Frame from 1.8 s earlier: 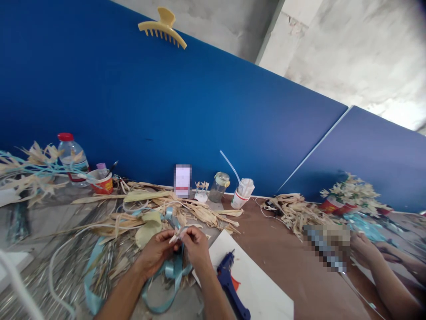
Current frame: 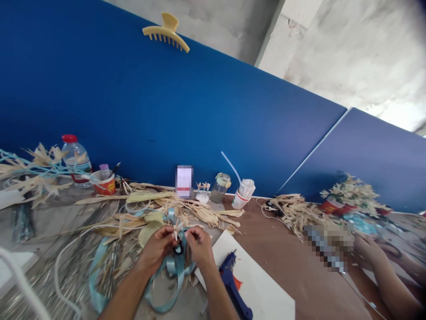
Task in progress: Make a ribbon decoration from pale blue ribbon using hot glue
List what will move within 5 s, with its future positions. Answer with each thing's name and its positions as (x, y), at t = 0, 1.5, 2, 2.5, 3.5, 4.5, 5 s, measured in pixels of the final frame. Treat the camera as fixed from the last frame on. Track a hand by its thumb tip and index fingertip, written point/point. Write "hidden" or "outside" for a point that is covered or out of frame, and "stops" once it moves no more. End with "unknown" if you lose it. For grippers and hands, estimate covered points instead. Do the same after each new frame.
blue hot glue gun: (229, 277) (227, 269) hidden hidden (190, 253) stops
small corn husk flower: (176, 233) (168, 229) (170, 230) stops
left hand: (179, 233)/(175, 233) (172, 235)/(166, 233) (172, 234)/(167, 233) stops
right hand: (188, 233)/(186, 237) (312, 263)/(311, 231) unknown

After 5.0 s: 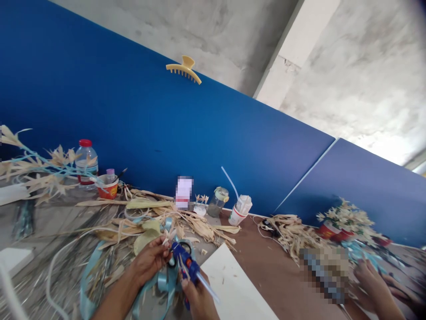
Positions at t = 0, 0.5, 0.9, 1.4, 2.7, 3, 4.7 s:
blue hot glue gun: (186, 262) (186, 261) (186, 261) (184, 262) (223, 292) stops
right hand: (184, 278)/(181, 265) (183, 278)/(180, 265) (182, 278)/(179, 266) (183, 279)/(181, 268) (201, 262)/(198, 259) (178, 246)/(171, 244) (181, 246)/(176, 243)

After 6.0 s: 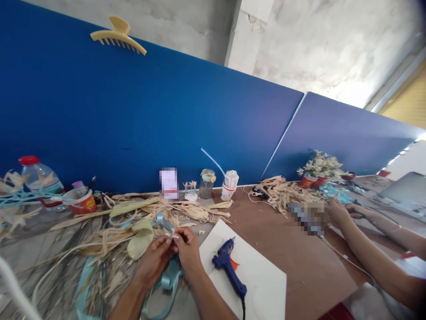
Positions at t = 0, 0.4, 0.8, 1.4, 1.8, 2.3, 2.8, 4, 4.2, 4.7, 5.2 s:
right hand: (175, 236)/(173, 234) (174, 233)/(175, 234) (177, 230)/(172, 232) (177, 233)/(178, 238) (178, 233)/(178, 237) (180, 232)/(178, 238) (182, 229)/(180, 235) (179, 232)/(178, 237) (179, 232)/(177, 237) (176, 235)/(170, 234) (171, 246)/(161, 237)

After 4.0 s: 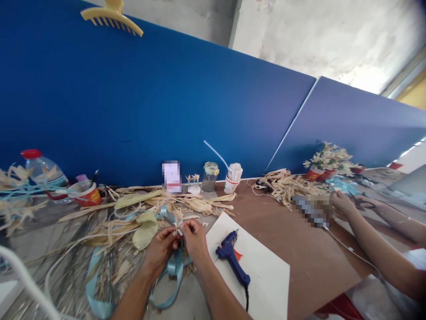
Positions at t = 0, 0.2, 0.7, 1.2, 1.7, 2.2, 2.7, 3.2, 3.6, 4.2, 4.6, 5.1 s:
small corn husk flower: (179, 228) (179, 229) (173, 225) (170, 224) (170, 221) (165, 227) (175, 228) (172, 229) (173, 228) (171, 227) (175, 230) (179, 232)
right hand: (182, 224)/(181, 229) (182, 225)/(181, 229) (179, 227)/(174, 226) (174, 238)/(164, 229) (173, 238)/(165, 226) (177, 226)/(175, 228) (178, 224)/(178, 231) (183, 221)/(178, 229) (177, 225)/(178, 231) (192, 214)/(186, 223) (180, 223)/(182, 230) (185, 221)/(183, 223)

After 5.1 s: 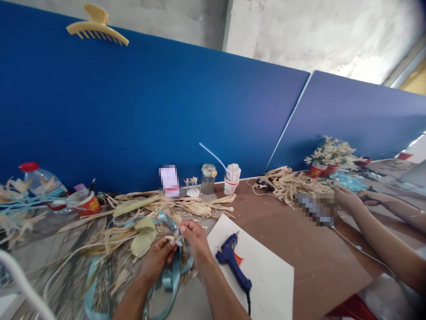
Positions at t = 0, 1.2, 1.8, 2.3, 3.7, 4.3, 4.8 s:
small corn husk flower: (176, 238) (168, 234) (162, 231) hidden (159, 233) (166, 236) (169, 238)
left hand: (177, 239)/(176, 247) (171, 236)/(166, 240) (167, 233)/(165, 237) unknown
right hand: (182, 226)/(180, 229) (198, 216)/(187, 223) (193, 219)/(186, 224) (185, 227)/(183, 227) (183, 236)/(181, 230) (178, 234)/(172, 234) (176, 239)/(172, 239)

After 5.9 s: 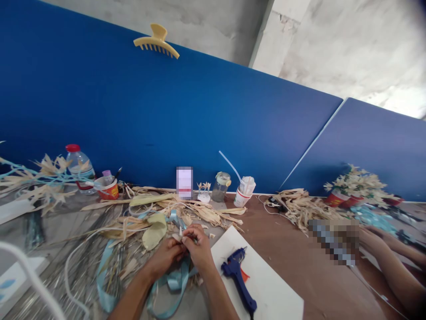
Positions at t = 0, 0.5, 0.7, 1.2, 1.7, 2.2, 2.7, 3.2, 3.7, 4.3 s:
blue hot glue gun: (236, 273) (236, 273) (236, 273) (236, 273) (236, 273) (236, 273) (236, 273) (235, 270) (234, 267) (240, 265)
left hand: (189, 246)/(185, 254) (186, 239)/(187, 241) (186, 236)/(185, 239) (185, 235)/(182, 243) (181, 234)/(182, 241) (179, 236)/(178, 239) (180, 237)/(182, 242) (181, 239)/(177, 245) (181, 240)/(180, 244) (186, 241)/(189, 243)

